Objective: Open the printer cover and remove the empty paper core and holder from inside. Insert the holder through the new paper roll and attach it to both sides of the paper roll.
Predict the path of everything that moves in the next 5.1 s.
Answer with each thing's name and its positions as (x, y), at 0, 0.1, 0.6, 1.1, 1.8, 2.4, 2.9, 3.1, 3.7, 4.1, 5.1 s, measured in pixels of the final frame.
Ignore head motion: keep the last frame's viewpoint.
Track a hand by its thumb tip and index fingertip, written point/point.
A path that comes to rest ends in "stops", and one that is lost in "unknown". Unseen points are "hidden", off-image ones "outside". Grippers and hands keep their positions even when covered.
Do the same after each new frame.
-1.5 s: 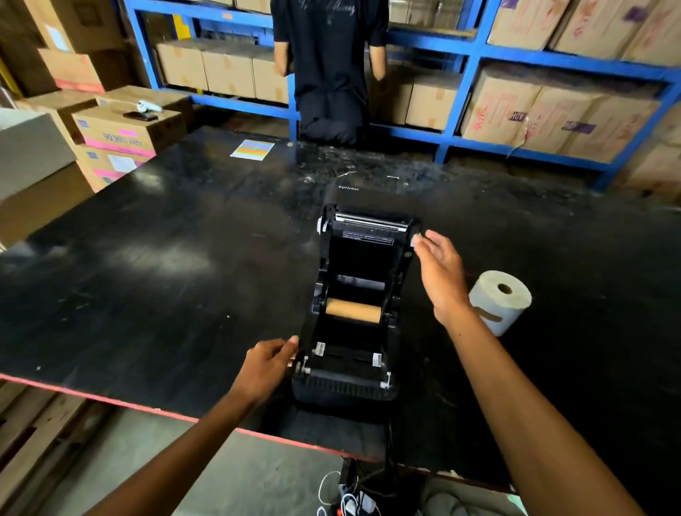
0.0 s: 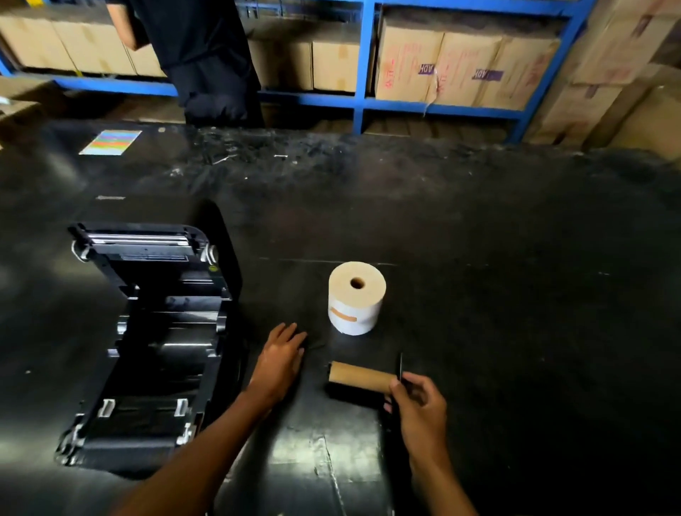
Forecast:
white paper roll: (355, 298) (355, 298) (355, 298) (355, 294) (350, 314) (368, 339) (341, 355) (323, 357) (323, 351) (317, 331) (357, 297)
brown cardboard core: (361, 378) (359, 379) (307, 351) (317, 366) stops
black roll holder spindle: (400, 372) (396, 373) (355, 383) (361, 396) (361, 396) (361, 396) (361, 396) (361, 396) (391, 331) (405, 317) (391, 263)
tan tape strip: (343, 314) (343, 314) (343, 314) (342, 312) (355, 308) (419, 369) (419, 431) stops
left hand: (299, 357)/(300, 346) (319, 350)/(321, 346) (295, 359)/(291, 347) (309, 318)/(314, 322) (340, 293)/(351, 307) (365, 323)/(368, 330) (334, 335)/(342, 344) (312, 337)/(324, 347) (295, 333)/(308, 332) (290, 313)/(302, 312) (348, 272)/(339, 279)
right hand: (393, 382)/(397, 376) (390, 381)/(395, 374) (379, 370)/(384, 365) (356, 310)/(367, 285) (366, 308)/(360, 311) (416, 348)/(415, 349) (411, 405)/(416, 386) (372, 380)/(384, 370) (420, 339)/(427, 333) (433, 322)/(448, 304) (373, 279)/(373, 265)

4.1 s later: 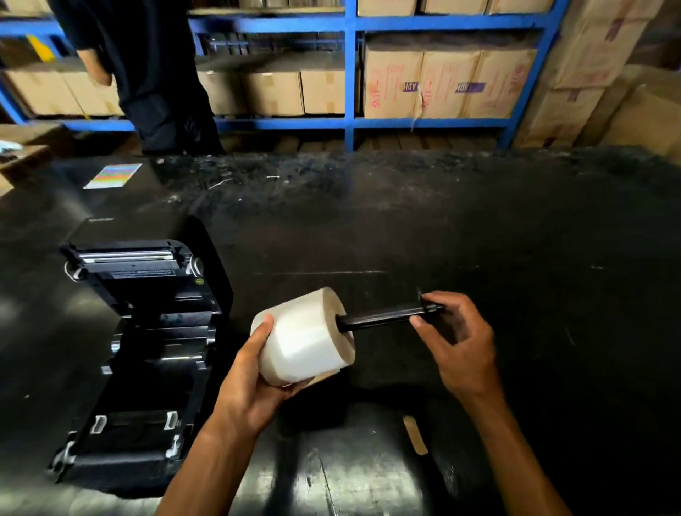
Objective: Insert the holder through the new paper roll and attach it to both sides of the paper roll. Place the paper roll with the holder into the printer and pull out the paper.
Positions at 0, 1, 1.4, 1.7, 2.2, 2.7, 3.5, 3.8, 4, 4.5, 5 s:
white paper roll: (303, 337) (343, 303) (380, 308) (370, 315) (356, 315) (339, 324) (260, 334) (192, 336) (158, 338) (141, 349) (145, 358)
black roll holder spindle: (385, 316) (373, 266) (342, 301) (332, 309) (314, 311) (296, 321) (290, 289) (221, 289) (186, 292) hidden hidden
black holder end plate: hidden hidden (302, 346) (304, 348) (289, 318) (291, 322) (208, 334) hidden hidden hidden hidden
left hand: (273, 318)/(286, 318) (329, 277)/(323, 285) (298, 354)/(292, 338) (300, 355)/(293, 342) (289, 320)/(289, 312) (286, 324)/(293, 308) (196, 325)/(228, 322) (143, 337)/(156, 322) (107, 338)/(127, 327) (92, 361)/(106, 343) (104, 373)/(114, 346)
right hand: (413, 319)/(423, 299) (355, 282)/(356, 270) (396, 282)/(385, 288) (385, 288)/(376, 294) (371, 286)/(361, 292) (353, 295)/(341, 300) (272, 308)/(277, 289) (186, 314)/(219, 284) (146, 317)/(185, 288) (133, 340)/(166, 302) (118, 360)/(154, 321)

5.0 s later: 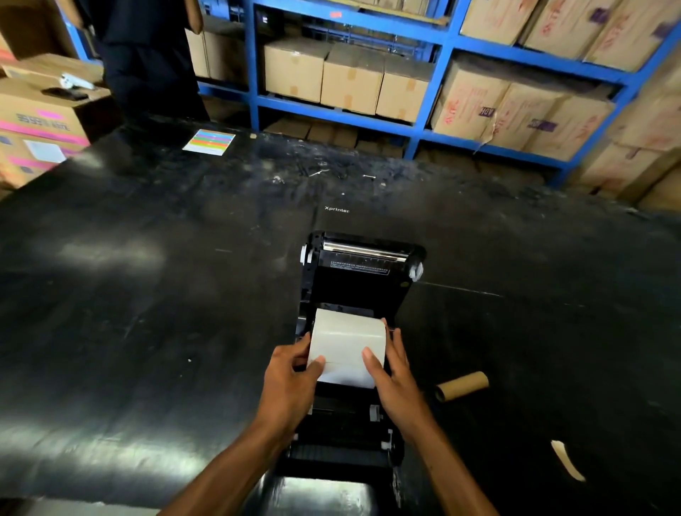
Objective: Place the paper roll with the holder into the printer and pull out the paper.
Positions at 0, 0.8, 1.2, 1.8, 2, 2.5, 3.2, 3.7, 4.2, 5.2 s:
left hand: (319, 357)/(320, 332) (328, 356)/(323, 347) (326, 369)/(316, 355) (315, 380)/(313, 368) (314, 380)/(309, 363) (313, 386)/(312, 362) (312, 386)/(303, 367) (318, 390)/(308, 366) (312, 390)/(307, 370) (310, 386)/(304, 374)
right hand: (361, 350)/(382, 317) (362, 363)/(375, 343) (367, 381)/(379, 400) (368, 398)/(370, 398) (368, 394)/(370, 394) (372, 399)/(368, 403) (368, 395)/(366, 400) (355, 397)/(371, 402) (361, 391)/(367, 402) (367, 396)/(366, 401)

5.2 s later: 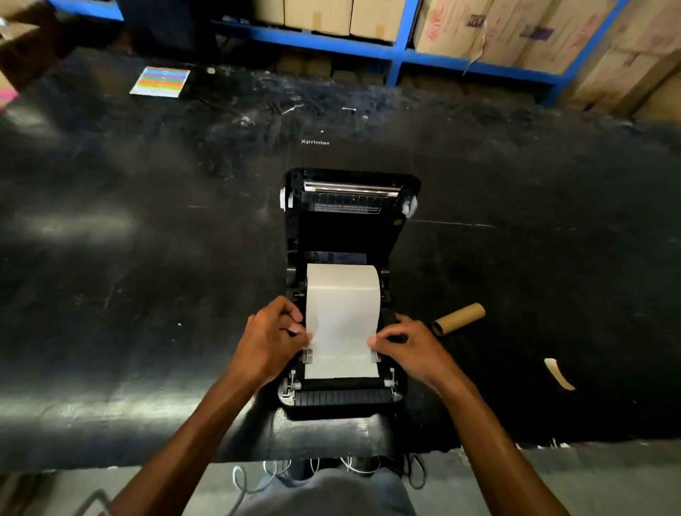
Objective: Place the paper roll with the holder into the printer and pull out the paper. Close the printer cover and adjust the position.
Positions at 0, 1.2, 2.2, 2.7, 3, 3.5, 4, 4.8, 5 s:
black label printer cover: (349, 194) (349, 194) (349, 194) (347, 187) (345, 204) (341, 301) (343, 308) stops
white paper roll: (343, 303) (349, 325) (362, 385) (366, 496) stops
left hand: (307, 337)/(299, 326) (329, 413)/(326, 382) (294, 456)/(298, 432) (249, 358)/(281, 386) (251, 358)/(282, 387) (229, 357)/(253, 361) (283, 373)/(278, 381) (281, 374)/(290, 389) (282, 375)/(292, 392)
right hand: (366, 340)/(366, 345) (373, 404)/(366, 394) (381, 472)/(376, 460) (379, 185)/(384, 153) (375, 204)/(376, 191) (378, 386)/(394, 322) (395, 373)/(393, 355) (402, 373)/(389, 365) (403, 373)/(389, 366)

